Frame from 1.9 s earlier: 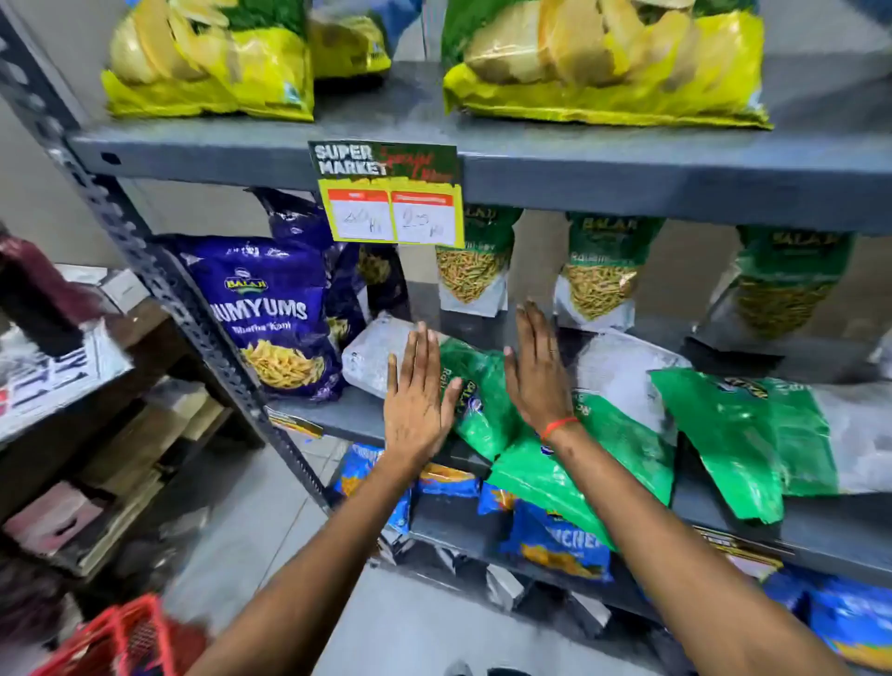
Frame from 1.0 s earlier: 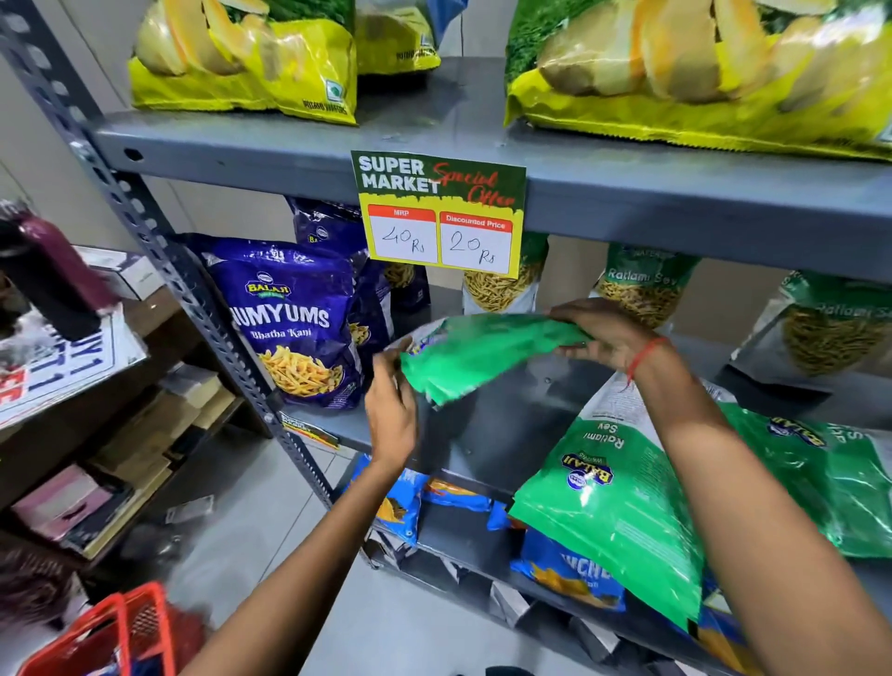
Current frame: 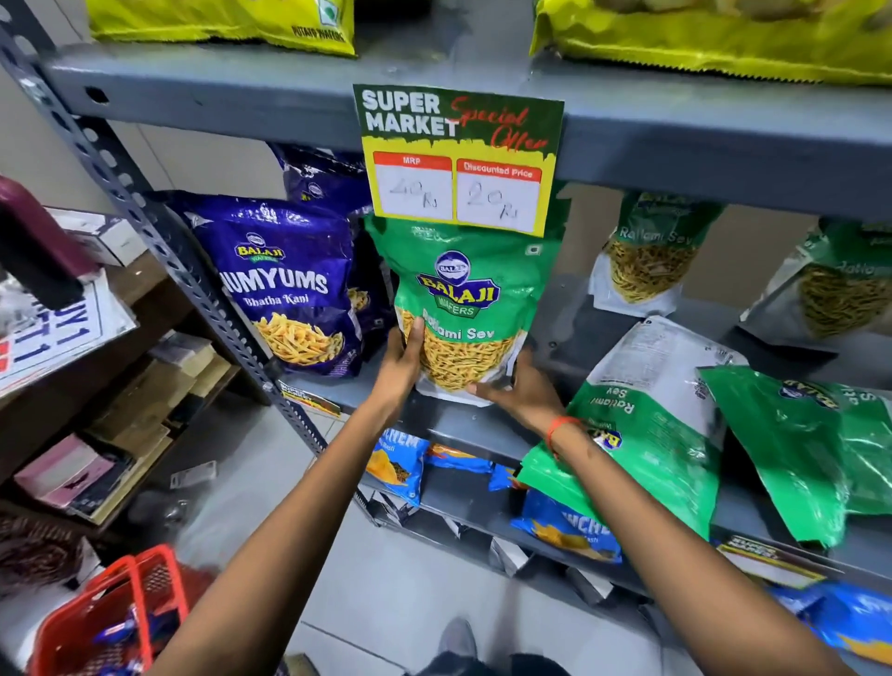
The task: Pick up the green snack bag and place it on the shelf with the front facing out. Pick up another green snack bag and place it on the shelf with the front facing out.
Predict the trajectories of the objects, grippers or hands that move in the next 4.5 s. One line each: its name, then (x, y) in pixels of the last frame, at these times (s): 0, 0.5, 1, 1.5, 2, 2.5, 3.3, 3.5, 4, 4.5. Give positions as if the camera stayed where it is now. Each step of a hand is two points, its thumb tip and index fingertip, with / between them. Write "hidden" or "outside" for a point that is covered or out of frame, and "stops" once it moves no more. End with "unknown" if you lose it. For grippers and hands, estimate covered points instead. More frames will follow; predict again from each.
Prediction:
green Balaji Ratlami Sev bag: (463, 300) (436, 305) stops
green Balaji Ratlami Sev bag: (644, 425) (644, 425) (645, 441) (661, 426) (703, 314) (696, 307) (660, 331) stops
green Balaji Ratlami Sev bag: (808, 446) (808, 446) (808, 446) (808, 446) (808, 446) (808, 446) (808, 446) (808, 446) (765, 462) (840, 385)
left hand: (420, 312)/(406, 318) (488, 342)/(434, 309) (563, 398)/(584, 392) (574, 385)/(586, 386) (597, 307)/(602, 301) (656, 382)/(606, 335) (665, 418)/(613, 362) (726, 448)/(741, 389) (762, 420)/(743, 417) (823, 348)/(878, 364)
right hand: (465, 383)/(501, 344) (591, 377)/(600, 348) (718, 425)/(715, 382) (734, 434)/(719, 427) (749, 359)/(759, 368) (680, 386)/(690, 352) (757, 423)/(752, 398) (808, 460)/(795, 422) outside outside

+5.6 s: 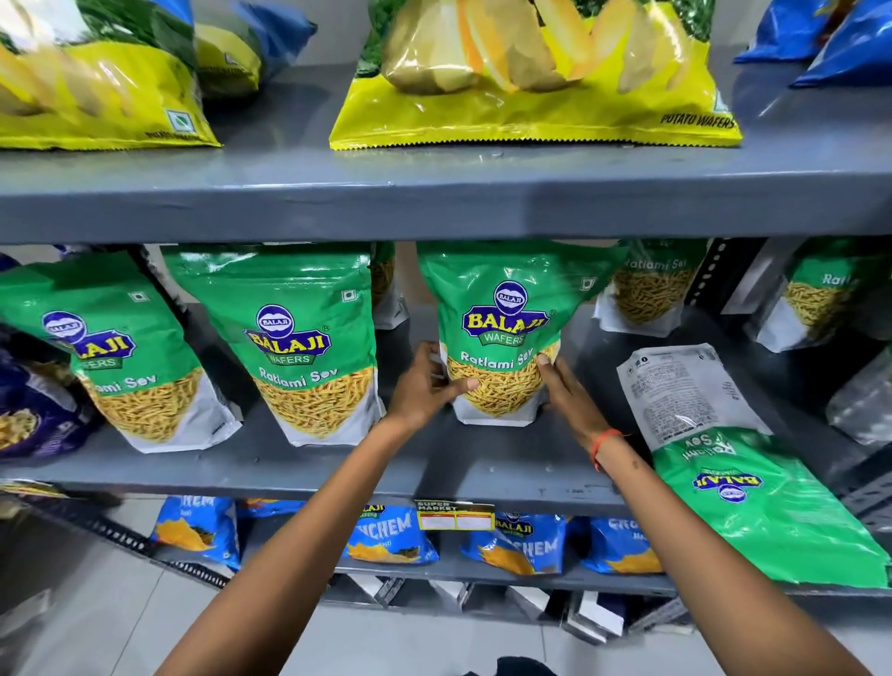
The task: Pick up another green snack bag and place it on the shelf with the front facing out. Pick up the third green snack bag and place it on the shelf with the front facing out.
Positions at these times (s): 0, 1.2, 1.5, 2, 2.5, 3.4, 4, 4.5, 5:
green Balaji Ratlami Sev bag: (732, 471) (719, 460) (697, 459) (694, 443) (667, 322) (678, 325) (713, 343) (738, 343) (739, 350)
left hand: (478, 385)/(446, 360) (589, 404)/(582, 395) (630, 458)/(634, 420) (641, 467)/(662, 420) (632, 346)/(623, 337) (681, 366)/(649, 334) (696, 413)/(662, 364) (722, 406)/(655, 356) (516, 391)/(454, 350)
right hand: (535, 357)/(529, 352) (648, 380)/(646, 365) (713, 387)/(720, 405) (729, 402)/(723, 408) (725, 362)/(726, 357) (730, 359)/(714, 363) (774, 387)/(747, 385) (790, 394)/(806, 374) (570, 377)/(575, 360)

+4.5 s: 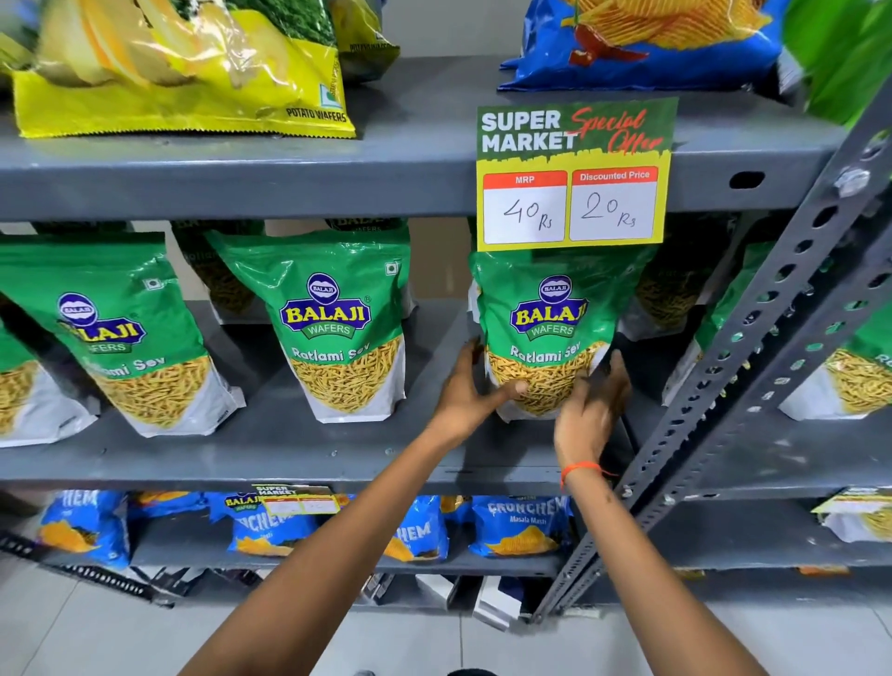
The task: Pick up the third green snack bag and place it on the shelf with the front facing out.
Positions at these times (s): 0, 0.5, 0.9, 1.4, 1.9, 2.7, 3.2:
green Balaji Ratlami Sev bag: (31, 390) (31, 390) (31, 390) (31, 390) (31, 390) (31, 390) outside
green Balaji Ratlami Sev bag: (114, 334) (114, 334) (114, 334) (114, 334) (133, 330) (141, 325) (141, 325)
green Balaji Ratlami Sev bag: (328, 321) (328, 321) (359, 333) (366, 341) stops
left hand: (525, 385)/(484, 342) (334, 375)/(275, 337) (336, 407)/(322, 384) (244, 357)/(222, 329) (140, 384)/(81, 354) (22, 377)/outside outside
right hand: (584, 373)/(607, 355) (385, 361)/(406, 347) (376, 366)/(394, 357) (293, 364)/(323, 348) (168, 404)/(212, 366) (100, 387)/(155, 358) (8, 426)/(65, 371)

